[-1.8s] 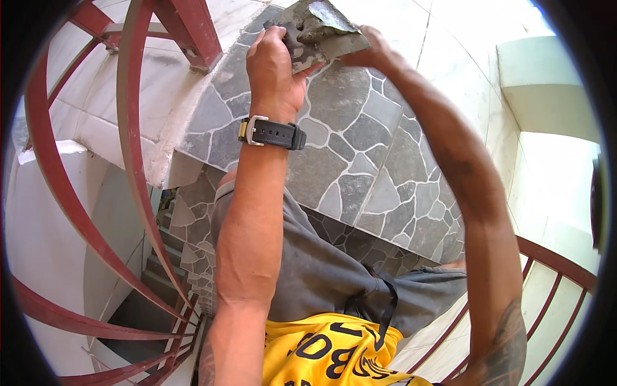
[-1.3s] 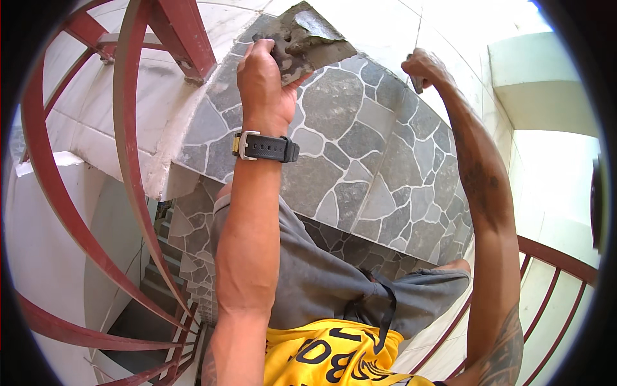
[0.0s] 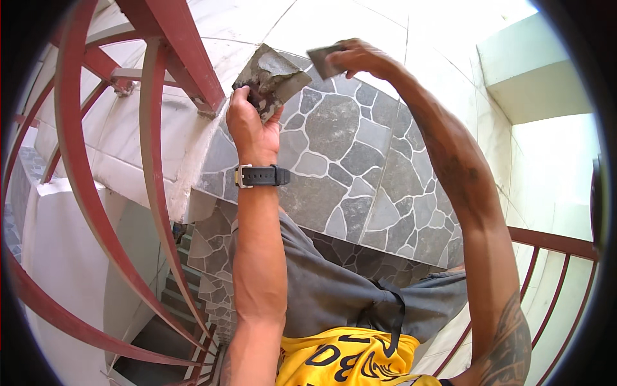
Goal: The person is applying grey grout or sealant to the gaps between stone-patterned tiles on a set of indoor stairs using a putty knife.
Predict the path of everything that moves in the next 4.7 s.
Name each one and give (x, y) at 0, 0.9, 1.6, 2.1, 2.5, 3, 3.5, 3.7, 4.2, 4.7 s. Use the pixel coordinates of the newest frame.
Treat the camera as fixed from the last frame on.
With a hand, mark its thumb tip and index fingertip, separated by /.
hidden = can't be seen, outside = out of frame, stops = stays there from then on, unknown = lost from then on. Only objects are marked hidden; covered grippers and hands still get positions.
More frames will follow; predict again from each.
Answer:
flat square plate with grey grout: (271, 80) (319, 96) (258, 98) (205, 134) (173, 145) (214, 179) (210, 183) (209, 185) (195, 193) (196, 181)
small grout-covered putty scraper: (327, 62) (384, 74) (388, 66) (298, 85) (335, 62) (359, 46) (313, 52) (318, 50) (290, 41) (282, 42)
left hand: (244, 85)/(252, 81) (287, 89)/(291, 86) (224, 87)/(235, 70) (160, 129)/(170, 102) (117, 152)/(118, 125) (168, 157)/(175, 132) (154, 168)/(158, 143) (156, 173)/(161, 148) (141, 179)/(148, 147) (141, 172)/(141, 147)
right hand: (329, 58)/(330, 59) (423, 75)/(383, 68) (410, 97)/(387, 53) (358, 96)/(301, 61) (379, 54)/(338, 50) (369, 35)/(354, 48) (331, 48)/(305, 48) (334, 40)/(307, 43) (312, 35)/(284, 37) (301, 30)/(275, 36)

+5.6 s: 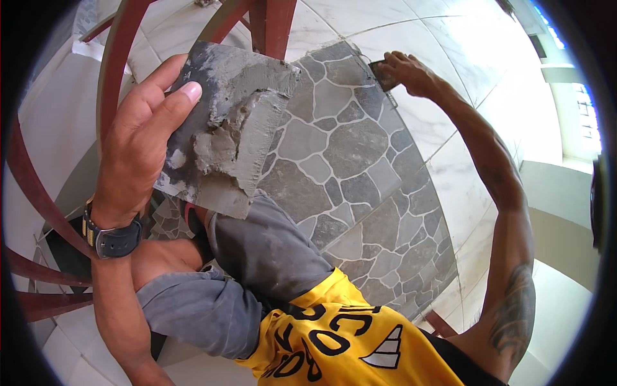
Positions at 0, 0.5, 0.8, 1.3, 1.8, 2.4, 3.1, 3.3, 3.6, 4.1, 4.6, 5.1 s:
flat square plate with grey grout: (227, 128) (221, 127) (227, 125) (231, 128) (228, 134) (234, 138) (249, 138) (244, 142) (221, 146) (247, 129) (242, 135) (268, 122)
small grout-covered putty scraper: (385, 75) (397, 95) (404, 109) (420, 120) (423, 140) (437, 148) (402, 86) (365, 45) (344, 41) (361, 66) (396, 119) (438, 152)
left hand: (195, 85)/(215, 62) (182, 87)/(191, 64) (191, 87)/(204, 62) (192, 87)/(199, 63) (197, 92)/(204, 66) (203, 97)/(209, 72) (222, 99)/(228, 74) (222, 103)/(239, 86) (194, 108)/(205, 83) (227, 91)/(232, 74) (223, 96)/(226, 79) (245, 86)/(239, 73)
right hand: (405, 79)/(383, 65) (411, 95)/(397, 84) (416, 109)/(401, 98) (434, 125)/(418, 110) (436, 144)/(424, 131) (445, 154)/(437, 140) (404, 95)/(401, 81) (371, 50)/(366, 41) (354, 38)/(350, 36) (369, 68)/(366, 63) (407, 126)/(404, 118) (446, 149)/(437, 150)

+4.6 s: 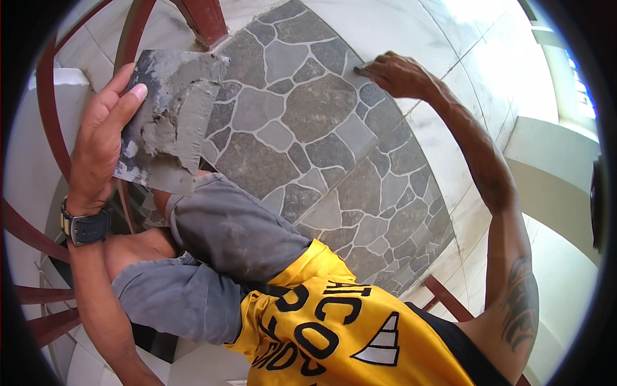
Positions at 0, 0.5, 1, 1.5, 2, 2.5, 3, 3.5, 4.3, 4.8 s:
flat square plate with grey grout: (172, 119) (189, 99) (232, 68) (214, 56) (197, 49) (200, 62) (194, 55) (180, 52) (167, 73) (138, 93)
small grout-covered putty scraper: (363, 71) (414, 101) (340, 59) (294, 70) (347, 65) (348, 92) (337, 96) (350, 75) (315, 36) outside
left hand: (139, 87)/(149, 68) (149, 72)/(157, 58) (206, 79)/(211, 43) (170, 46)/(191, 22) (148, 33)/(173, 13) (154, 41)/(175, 35) (144, 36)/(164, 22) (132, 39)/(152, 19) (119, 67)/(134, 42) (92, 85)/(109, 52)
right hand: (377, 77)/(373, 69) (423, 97)/(413, 100) (353, 109)/(360, 41) (330, 103)/(304, 57) (368, 89)/(354, 59) (389, 134)/(371, 75) (365, 120)/(345, 87) (363, 118)/(368, 72) (340, 49)/(323, 33) (328, 2)/outside

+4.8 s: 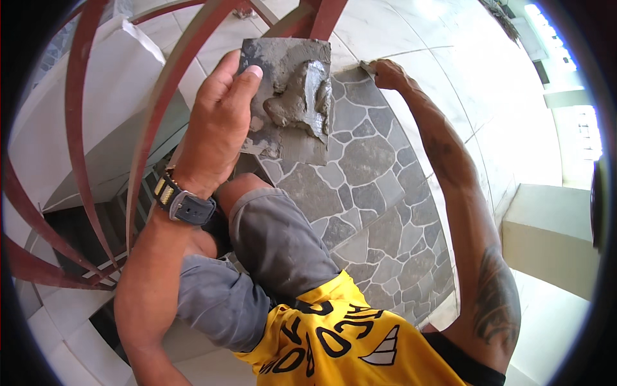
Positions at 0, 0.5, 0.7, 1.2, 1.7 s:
flat square plate with grey grout: (286, 99) (308, 105) (305, 104) (280, 118) (301, 128)
small grout-covered putty scraper: (367, 68) (369, 82) (384, 114) (439, 179) (422, 191)
left hand: (260, 71)/(266, 55) (289, 75)/(286, 57) (290, 74)/(286, 58) (259, 88)/(254, 75) (279, 100)/(274, 85)
right hand: (382, 75)/(373, 69) (390, 84)/(371, 78) (406, 119)/(383, 112) (445, 189)/(436, 180) (430, 191)/(429, 189)

